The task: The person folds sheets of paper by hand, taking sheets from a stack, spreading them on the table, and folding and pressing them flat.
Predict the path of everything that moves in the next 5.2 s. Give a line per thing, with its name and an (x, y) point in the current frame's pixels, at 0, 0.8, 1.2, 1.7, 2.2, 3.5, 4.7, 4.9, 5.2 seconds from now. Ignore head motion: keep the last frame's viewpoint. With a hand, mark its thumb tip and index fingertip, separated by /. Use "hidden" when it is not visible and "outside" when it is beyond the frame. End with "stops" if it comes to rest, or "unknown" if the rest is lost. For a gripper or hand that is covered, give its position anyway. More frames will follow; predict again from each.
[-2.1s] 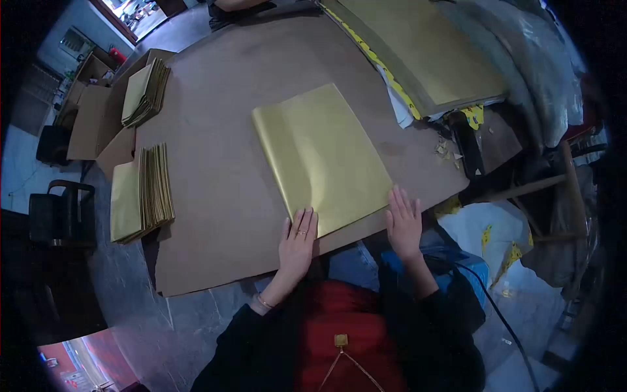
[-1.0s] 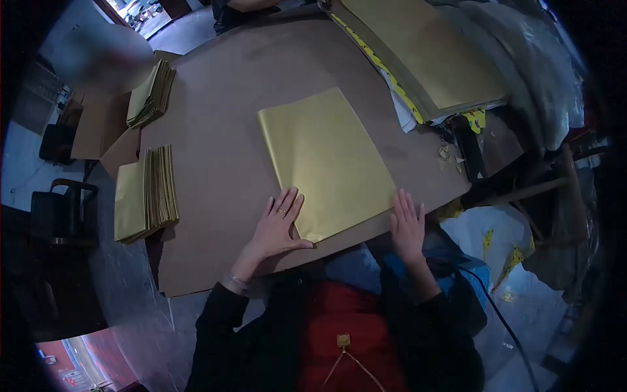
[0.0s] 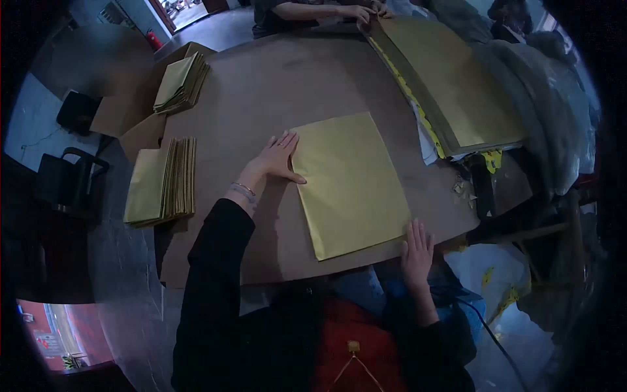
folded gold paper sheet: (351, 184) (319, 203) (294, 209) (289, 216) (287, 215) (282, 217) (293, 232) (301, 242) (299, 233)
left hand: (302, 184)/(294, 135) (254, 173)/(246, 174) (218, 211)/(213, 215) (212, 230)/(212, 229) (214, 233)/(215, 234) (279, 258)/(255, 227) (279, 276)/(294, 261) (276, 280)/(297, 271) (262, 264)/(276, 248)
right hand: (405, 242)/(411, 224) (397, 234)/(399, 215) (363, 261)/(365, 260) (339, 278)/(336, 284) (339, 277)/(335, 283) (338, 276)/(334, 283) (362, 270)/(361, 257) (380, 229)/(385, 207) (360, 230)/(340, 222)

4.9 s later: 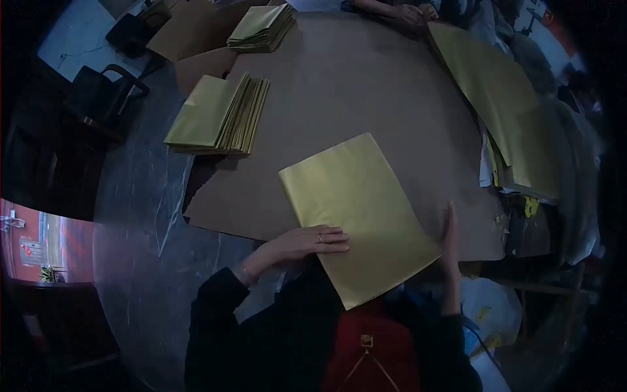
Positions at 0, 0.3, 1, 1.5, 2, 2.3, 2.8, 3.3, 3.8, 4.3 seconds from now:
folded gold paper sheet: (359, 218) (361, 208) (360, 177) (353, 169) (351, 170) (352, 171) (355, 169) (357, 201) (357, 200) (354, 173)
left hand: (321, 248)/(347, 245) (313, 228)/(335, 216) (310, 220)/(312, 215) (307, 201)/(301, 207) (306, 200)/(300, 208) (307, 203)/(297, 196) (330, 172)/(306, 150) (310, 236)/(320, 221) (304, 232)/(313, 216) (306, 187)/(300, 197)
right hand: (432, 229)/(443, 210) (415, 224)/(400, 211) (405, 191)/(400, 190) (396, 174)/(400, 180) (397, 172)/(403, 180) (399, 178)/(406, 183) (403, 179)/(408, 182) (407, 228)/(402, 216) (407, 226)/(399, 214) (400, 180)/(407, 189)

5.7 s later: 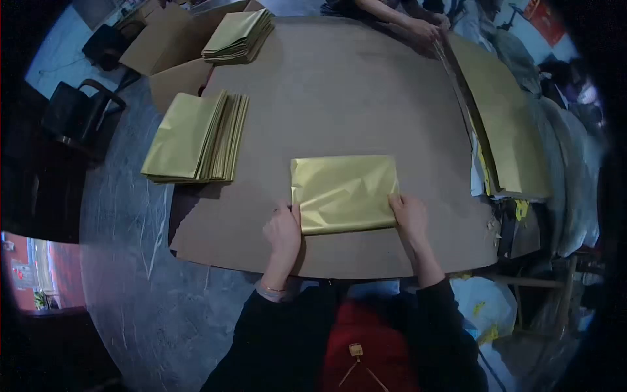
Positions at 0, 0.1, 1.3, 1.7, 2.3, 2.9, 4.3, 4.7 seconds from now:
left hand: (297, 204)/(288, 206) (302, 200)/(293, 191) (320, 188)/(309, 166) (319, 187)/(308, 165) (320, 188)/(302, 164) (327, 187)/(317, 166) (315, 185)/(301, 165) (317, 229)/(309, 185)
right hand: (392, 195)/(400, 202) (391, 196)/(397, 203) (378, 186)/(385, 171) (325, 181)/(329, 158) (370, 175)/(386, 156) (339, 176)/(339, 154) (327, 181)/(331, 159) (378, 178)/(390, 160)

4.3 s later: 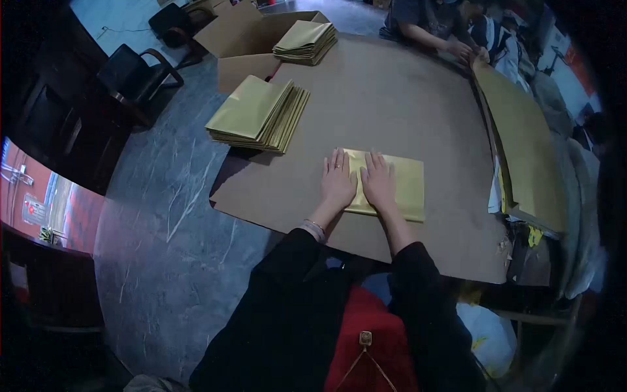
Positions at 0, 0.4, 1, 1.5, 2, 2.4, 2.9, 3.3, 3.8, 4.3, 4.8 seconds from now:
folded gold paper sheet: (377, 185) (375, 183) (385, 185) (378, 184) (376, 184) (378, 186) (376, 181) (331, 95) (250, 107) (246, 108) (251, 102)
left hand: (353, 171)/(345, 152) (348, 208)/(349, 170) (334, 206)/(349, 166) (333, 214)/(347, 163) (328, 215)/(347, 162) (330, 212)/(347, 161) (347, 163)/(335, 165) (290, 98)/(292, 99) (223, 121)/(224, 122) (227, 125)/(223, 121) (383, 209)/(386, 191)
right hand: (364, 171)/(371, 154) (407, 177)/(419, 164) (331, 175)/(343, 156) (415, 191)/(425, 177) (395, 196)/(406, 182) (366, 232)/(374, 210) (400, 231)/(411, 214) (412, 233)/(420, 218) stops

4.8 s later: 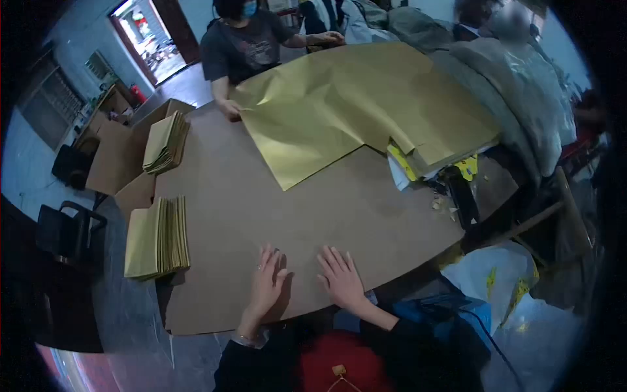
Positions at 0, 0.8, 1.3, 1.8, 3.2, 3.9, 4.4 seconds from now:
large gold paper sheet: (402, 103) (402, 103) (402, 103) (402, 103) (416, 105) stops
left hand: (282, 271)/(276, 253) (376, 183)/(380, 170) (365, 246)/(364, 237) (376, 196)/(380, 182) (414, 154)/(429, 149) (431, 147)/(434, 144) (434, 153)/(436, 151)
right hand: (322, 274)/(324, 254) (435, 176)/(436, 168) (415, 198)/(416, 189) (424, 157)/(423, 139) (441, 169)/(439, 161) (440, 160)/(439, 155) (443, 155)/(445, 150)

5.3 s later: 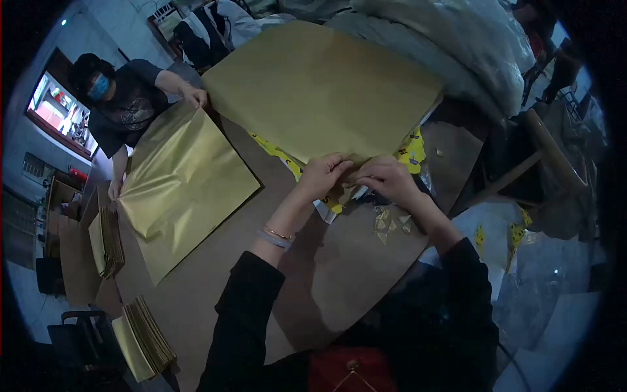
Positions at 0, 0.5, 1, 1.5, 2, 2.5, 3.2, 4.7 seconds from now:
large gold paper sheet: (321, 90) (321, 88) (321, 85) (321, 86) (321, 84) (323, 82) (327, 79) (322, 87)
left hand: (350, 163)/(349, 163) (349, 162)/(348, 168) (349, 167)/(352, 167) (346, 167)/(351, 161) (349, 165)/(351, 156) (348, 156)/(352, 150) (339, 158)/(344, 145) (333, 176)/(342, 161)
right hand: (361, 183)/(362, 177) (357, 171)/(360, 169) (356, 166)/(360, 163) (359, 164)/(369, 152) (360, 161)/(366, 154) (362, 161)/(367, 154) (364, 165)/(366, 160) (351, 179)/(355, 176)

